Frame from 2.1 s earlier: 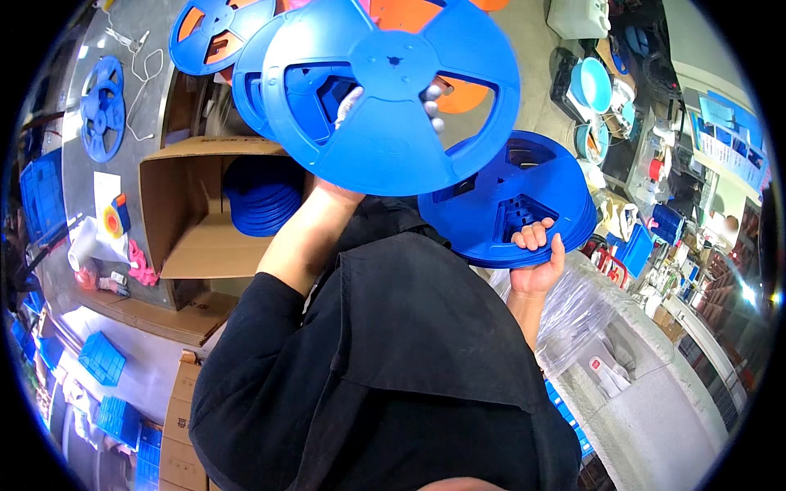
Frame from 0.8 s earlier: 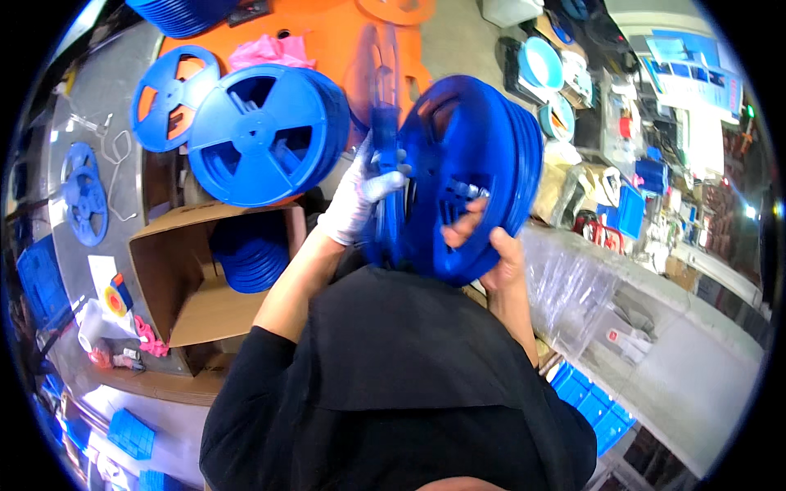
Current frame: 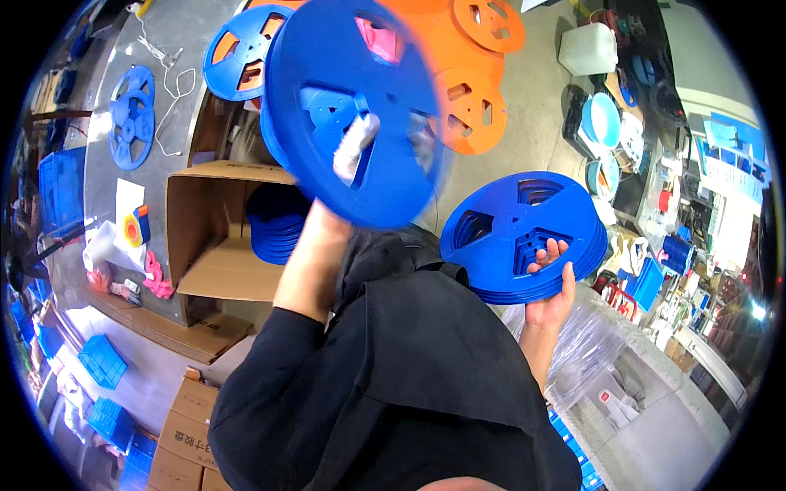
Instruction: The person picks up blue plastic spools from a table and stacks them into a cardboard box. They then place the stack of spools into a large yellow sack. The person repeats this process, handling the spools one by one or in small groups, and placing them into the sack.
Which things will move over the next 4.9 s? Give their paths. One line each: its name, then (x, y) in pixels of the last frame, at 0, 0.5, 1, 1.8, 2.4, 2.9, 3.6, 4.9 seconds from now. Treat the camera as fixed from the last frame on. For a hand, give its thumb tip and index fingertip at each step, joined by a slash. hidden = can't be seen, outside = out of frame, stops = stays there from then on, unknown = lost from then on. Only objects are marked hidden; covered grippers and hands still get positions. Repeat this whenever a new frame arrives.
blue plastic spool: (356, 108) (331, 105) (326, 108) stops
blue plastic spool: hidden hidden (530, 174) (434, 143) (389, 96) (378, 135) (379, 151) (488, 187)
stack of blue spools: (522, 233) (542, 217) (551, 197) (543, 235) (527, 223) (517, 203) (513, 191) (585, 240)
left hand: (375, 117)/(401, 106) (350, 115)/(316, 90) (506, 199)/(491, 140) (405, 159)/(472, 163) (358, 111)/(427, 97) (350, 149)/(411, 121) (344, 180)/(406, 150) (481, 210)/(486, 143)
right hand: (571, 263)/(562, 241) (565, 284)/(570, 250) (571, 292)/(577, 247) (574, 265)/(568, 238) (578, 250)/(567, 225) (578, 208)/(556, 196) (563, 186)/(541, 180) (580, 247)/(572, 231)

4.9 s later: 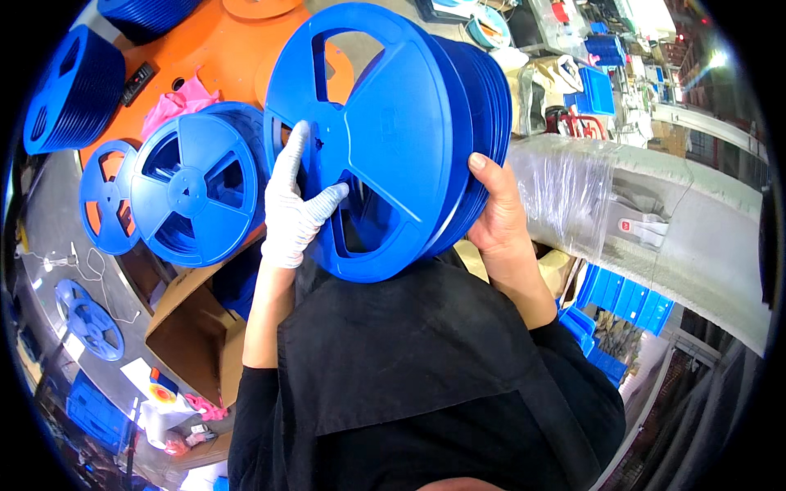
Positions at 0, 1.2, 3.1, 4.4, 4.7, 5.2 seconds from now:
blue plastic spool: (356, 145) (247, 135) (252, 287) stops
blue plastic spool: hidden hidden hidden (346, 211) (365, 214) (389, 192)
stack of blue spools: (473, 135) (418, 132) (399, 147) (443, 137) (475, 134) (497, 146)
left hand: (350, 188)/(307, 123) (232, 194)/(277, 135) (289, 312)/(294, 301) (373, 220)/(360, 182) (355, 240)/(384, 189) (373, 213)/(417, 172)
right hand: (471, 150)/(455, 134) (530, 129)/(495, 122) (469, 115)/(447, 121) (500, 150)/(461, 146) (495, 129)/(469, 129) (508, 134)/(484, 130)

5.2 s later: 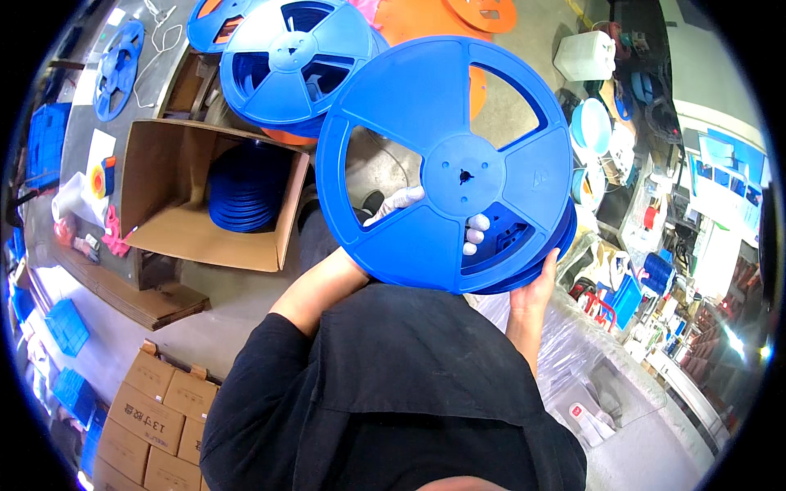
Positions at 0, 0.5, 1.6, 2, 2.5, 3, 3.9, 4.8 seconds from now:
blue plastic spool: (459, 172) (433, 138) (236, 187) (259, 184) (259, 184) (259, 184) (259, 184) hidden
blue plastic spool: hidden hidden hidden hidden hidden (464, 155) (473, 143) (224, 220)
stack of blue spools: (540, 252) (510, 255) (490, 223) (531, 208) (527, 198) (565, 221) (511, 267) (490, 208)
left hand: (423, 185)/(481, 196) (399, 138)/(466, 146) (274, 228)/(259, 217) (290, 181)/(293, 173) (424, 170)/(428, 139) (467, 195)/(488, 177) (442, 156)/(497, 165) (221, 226)/(239, 204)
right hand: (558, 249)/(540, 232) (554, 250)/(533, 236) (555, 228)/(533, 218) (593, 288)/(575, 255) (593, 288)/(584, 257) (584, 284)/(563, 242) (566, 274)/(542, 256) (550, 218)/(534, 209)

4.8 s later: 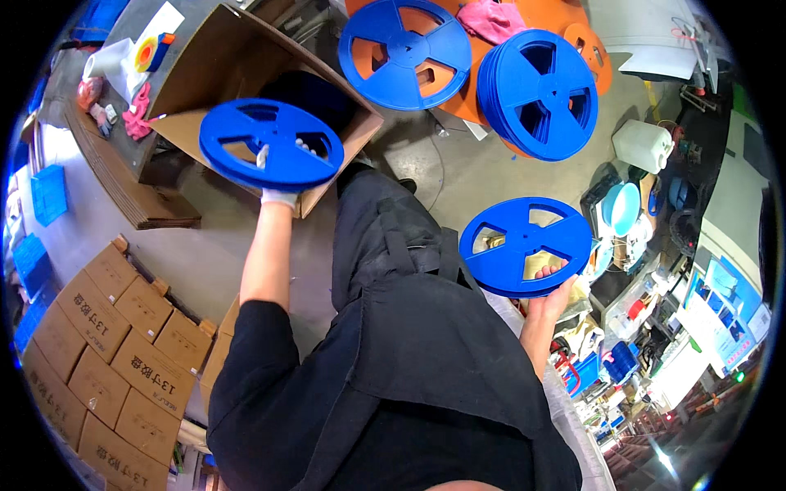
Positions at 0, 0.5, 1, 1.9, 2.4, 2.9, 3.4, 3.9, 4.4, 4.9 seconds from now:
blue plastic spool: (271, 141) (308, 119) (308, 119) (308, 119) (308, 119) (308, 119) hidden hidden hidden hidden
stack of blue spools: (526, 242) (557, 247) (555, 234) (541, 214) (541, 202) (499, 123) (265, 129) (301, 117) stops
left hand: (265, 145)/(292, 132) (299, 152)/(302, 158) (451, 131)/(453, 107) (519, 216)/(551, 244) (523, 190)/(557, 226) (464, 120)/(523, 141) (257, 128)/(289, 117) (300, 169)/(295, 184) (342, 151)/(338, 151) (378, 155)/(372, 155)
right hand: (577, 273)/(565, 259) (590, 322)/(583, 296) (581, 316)/(584, 294) (587, 315)/(585, 292) (581, 304)/(578, 280) (574, 276)/(564, 253) (537, 217)/(517, 205) (512, 201)/(514, 196) (481, 149)/(501, 134) (487, 148)/(501, 124)

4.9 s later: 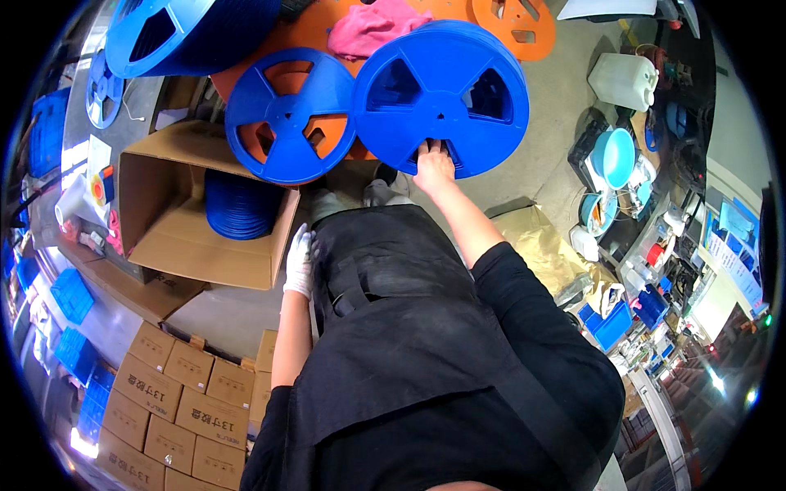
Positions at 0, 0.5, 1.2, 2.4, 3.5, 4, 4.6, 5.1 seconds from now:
stack of blue spools: (441, 101) (467, 98) (481, 99) (494, 338) (340, 420) (327, 440) (347, 452) (350, 459)
large yellow sack: hidden hidden hidden (446, 390) (428, 425) (406, 469) (402, 442) (402, 372)
left hand: (305, 232)/(306, 224) (381, 138)/(395, 141) (425, 120)/(427, 111) (413, 263)/(418, 252) (417, 384)/(417, 386) (468, 464)/(474, 462) (484, 406)/(487, 407) (424, 341)/(429, 329)
right hand: (418, 171)/(426, 138) (424, 171)/(446, 128) (439, 154)/(453, 124) (467, 330)/(465, 318) (310, 410)/(313, 407) (305, 420)/(308, 415) (317, 432)/(321, 426) (307, 451)/(314, 442)

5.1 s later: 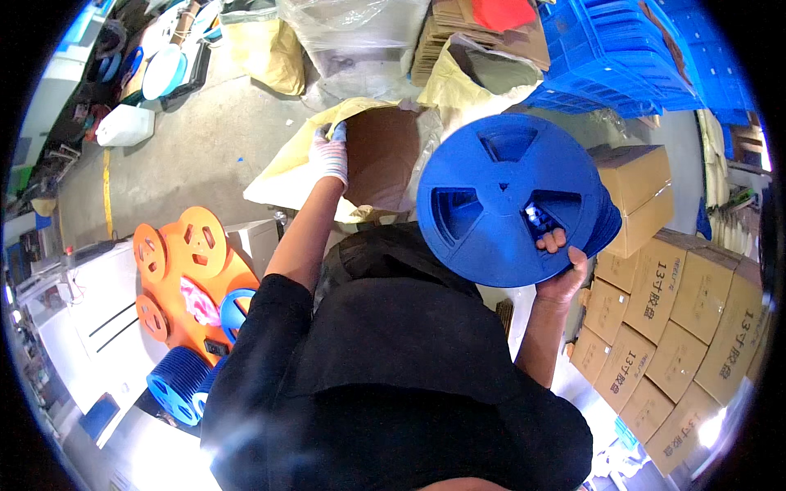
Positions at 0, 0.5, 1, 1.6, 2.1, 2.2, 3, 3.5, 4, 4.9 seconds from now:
stack of blue spools: (513, 199) (445, 201) (444, 166) (423, 180) (440, 191) (431, 197) (390, 186) (420, 182) (405, 202) (438, 204)
large yellow sack: (344, 160) (375, 133) (337, 156) (305, 129) (333, 112) (328, 111) (305, 136) (323, 112) (332, 124) (372, 121)
left hand: (340, 125)/(332, 125) (354, 144)/(366, 142) (401, 161)/(397, 157) (389, 147)/(389, 120) (409, 195)/(425, 165) (411, 168)/(423, 140) (380, 110)/(370, 108) (377, 198)/(394, 169) (356, 202)/(365, 178) (396, 208)/(398, 196)
right hand: (569, 250)/(560, 228) (511, 227)/(498, 221) (455, 200)/(450, 191) (412, 214)/(411, 197) (405, 189)/(413, 177) (400, 189)/(408, 179) (356, 238)/(369, 219) (384, 181)/(388, 167) (385, 191)/(380, 179) (456, 161)/(453, 157)

